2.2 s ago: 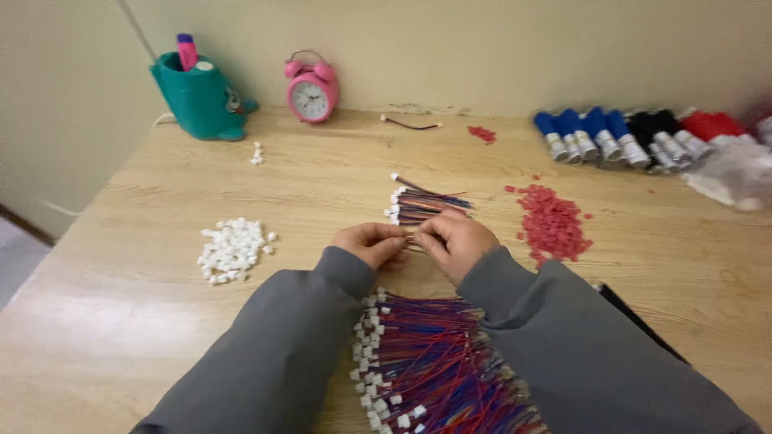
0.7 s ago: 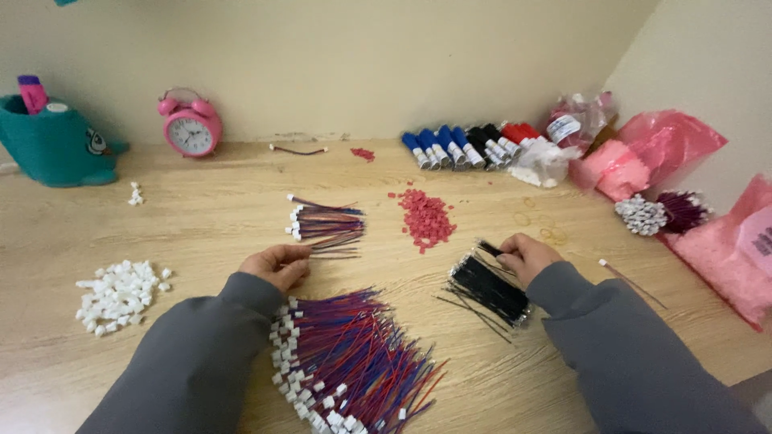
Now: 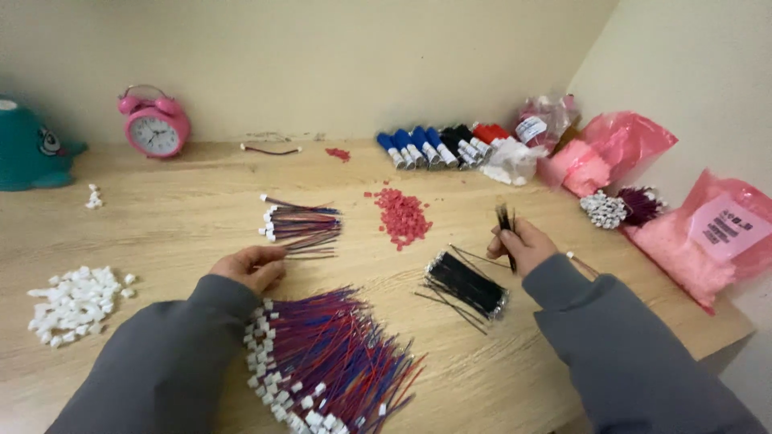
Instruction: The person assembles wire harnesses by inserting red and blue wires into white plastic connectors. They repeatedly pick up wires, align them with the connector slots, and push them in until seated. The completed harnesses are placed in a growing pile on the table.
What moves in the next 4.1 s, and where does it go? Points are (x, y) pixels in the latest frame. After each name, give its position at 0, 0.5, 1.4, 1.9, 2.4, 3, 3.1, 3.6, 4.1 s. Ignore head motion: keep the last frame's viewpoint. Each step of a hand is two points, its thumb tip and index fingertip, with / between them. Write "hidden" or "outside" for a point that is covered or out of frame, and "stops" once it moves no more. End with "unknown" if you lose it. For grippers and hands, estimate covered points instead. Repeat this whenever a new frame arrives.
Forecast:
bunch of black wires: (508, 236) (511, 238) (516, 257) (473, 193) (321, 243) (313, 244) (312, 244) (306, 245) (304, 239)
left hand: (286, 267)/(285, 254) (281, 266)/(282, 254) (277, 269)/(280, 256) (270, 255)/(272, 241) (231, 217)/(260, 204) (289, 233)/(292, 213) (291, 237)/(295, 219) (292, 246)/(295, 235) (290, 254)/(290, 254)
right hand: (499, 231)/(493, 232) (513, 247)/(512, 244) (518, 267)/(518, 258) (468, 208)/(473, 206) (325, 255)/(319, 237) (284, 254)/(281, 249) (280, 246)/(275, 260) (305, 249)/(312, 255) (304, 245)/(311, 252)

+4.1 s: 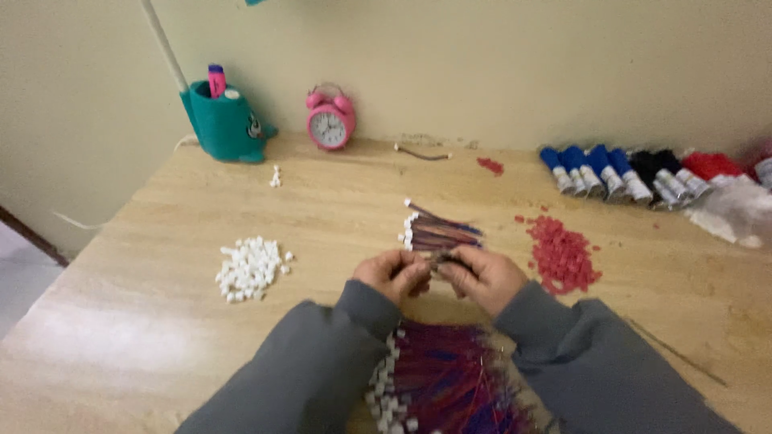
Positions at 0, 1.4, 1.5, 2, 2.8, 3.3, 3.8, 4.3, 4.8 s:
bunch of black wires: (444, 258) (460, 263) (459, 261) (459, 255) (488, 236) (460, 259) (456, 261) (454, 264) (448, 265)
red and blue wire harness with white connector: hidden (439, 302) (440, 298) (436, 292) (433, 273) (432, 265) (432, 269) stops
left hand: (426, 269)/(426, 269) (409, 279)/(414, 275) (409, 275)/(414, 265) (408, 272)/(410, 263) (393, 256)/(395, 247) (413, 267)/(417, 253) (414, 273)/(417, 261) stops
right hand: (444, 267)/(449, 275) (443, 269)/(443, 269) (445, 268)/(445, 269) (452, 263)/(451, 270) (478, 244)/(483, 246) (443, 271)/(446, 261) stops

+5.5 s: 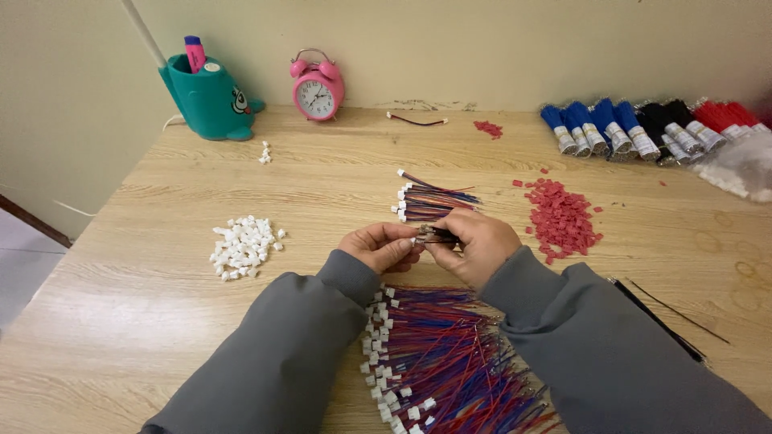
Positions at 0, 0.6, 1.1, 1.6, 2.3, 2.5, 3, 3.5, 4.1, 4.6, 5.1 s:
bunch of black wires: (442, 235) (448, 235) (445, 237) (450, 205) (448, 231) (447, 232) (447, 230) (445, 241) (444, 242) (446, 238) (445, 236)
red and blue wire harness with white connector: hidden hidden hidden hidden hidden hidden hidden (423, 289) (421, 285) (415, 246) (416, 247)
left hand: (410, 243)/(415, 232) (411, 243)/(414, 233) (416, 242)/(416, 231) (404, 235)/(404, 216) (414, 238)/(413, 234) (413, 239)/(411, 234) (413, 243)/(411, 239) (386, 288)/(391, 280) (386, 268)/(392, 264) (400, 244)/(400, 222) (403, 243)/(402, 219)
right hand: (435, 242)/(435, 235) (430, 238)/(431, 240) (427, 242)/(430, 245) (449, 217)/(448, 214) (429, 231)/(434, 233) (427, 235)/(431, 235) (426, 235)/(432, 236) (432, 248)/(436, 249) (427, 251)/(428, 247) stops

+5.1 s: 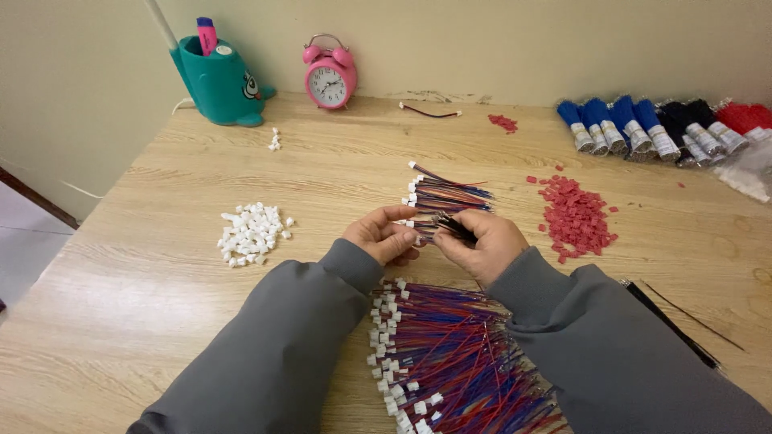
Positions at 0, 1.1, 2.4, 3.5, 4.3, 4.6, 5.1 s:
bunch of black wires: (457, 229) (457, 229) (464, 207) (533, 182) (507, 184) (523, 180) (486, 185)
red and blue wire harness with white connector: (427, 240) (428, 239) (438, 241) (424, 225) (456, 231) (460, 229) (450, 225)
left hand: (413, 235)/(412, 211) (414, 235)/(413, 212) (409, 293)/(416, 272) (429, 254)/(420, 233) (420, 221)/(415, 215) (424, 221)/(418, 213) (402, 210)/(402, 190)
right hand: (440, 240)/(443, 236) (441, 240)/(448, 237) (455, 218)/(456, 223) (525, 170)/(508, 176) (499, 183)/(481, 192) (518, 178)/(499, 183) (479, 185)/(471, 204)

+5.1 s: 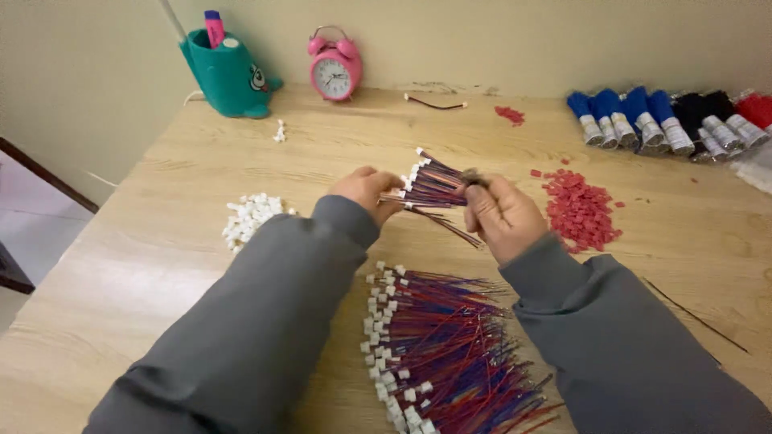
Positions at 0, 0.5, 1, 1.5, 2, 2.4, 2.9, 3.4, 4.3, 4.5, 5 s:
bunch of black wires: (475, 182) (438, 226) (439, 222) (436, 238) (449, 227) (447, 230) (445, 231) (441, 232) (437, 239) (436, 229) (447, 211)
red and blue wire harness with white connector: (442, 222) (425, 216) stops
red and blue wire harness with white connector: hidden hidden hidden hidden hidden (434, 278) (421, 244) (421, 243) (422, 245) (425, 242) (420, 228)
left hand: (398, 206)/(397, 187) (402, 279)/(405, 270) (405, 269)/(406, 260) (416, 245)/(417, 239) (399, 256)/(403, 241) (403, 273)/(404, 262) (403, 241)/(405, 230) (406, 243)/(408, 231) (413, 248)/(415, 238) (409, 240)/(413, 229) (386, 273)/(392, 257)
right hand: (468, 182)/(461, 201) (434, 229)/(436, 242) (437, 233)/(439, 229) (428, 242)/(433, 254) (433, 238)/(437, 231) (432, 234)/(436, 236) (428, 238)/(428, 236) (429, 238)/(433, 242) (425, 241)/(430, 242) (428, 235)/(435, 232) (443, 222)/(441, 215)

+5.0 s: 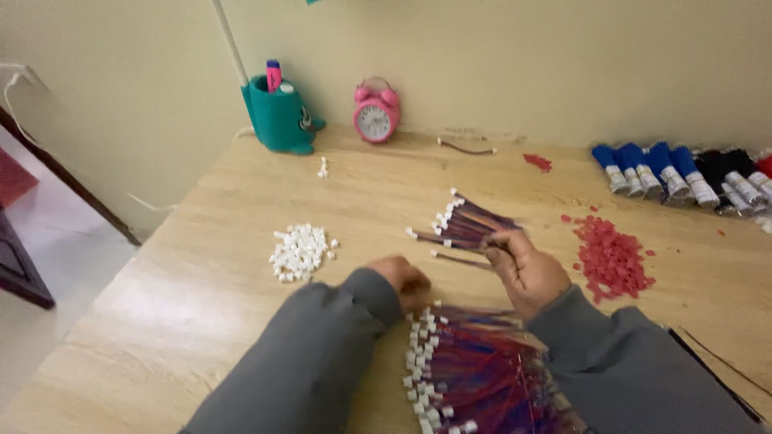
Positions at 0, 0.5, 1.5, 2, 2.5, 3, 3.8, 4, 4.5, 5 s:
bunch of black wires: (492, 245) (489, 262) (484, 271) (496, 263) (488, 248) (478, 253) (477, 256) (478, 255) (477, 256) (502, 228)
red and blue wire harness with white connector: hidden (466, 306) (463, 294) (472, 268) (465, 258) (460, 260) (460, 260) (459, 260) (461, 262) (472, 261)
left hand: (424, 301)/(429, 285) (432, 294)/(439, 290) (461, 269)/(461, 263) (458, 268)/(461, 264) (450, 261)/(452, 250) (446, 259)/(451, 251) (445, 260)/(449, 252) (444, 259)/(448, 250) (450, 262)/(453, 254) (439, 256)/(445, 237)
right hand: (488, 255)/(485, 249) (481, 267)/(483, 263) (473, 275)/(472, 277) (479, 268)/(480, 264) (475, 248)/(475, 244) (471, 263)/(473, 256) (469, 266)/(472, 259) (465, 264)/(472, 261) (467, 262)/(471, 258) (492, 233)/(489, 225)

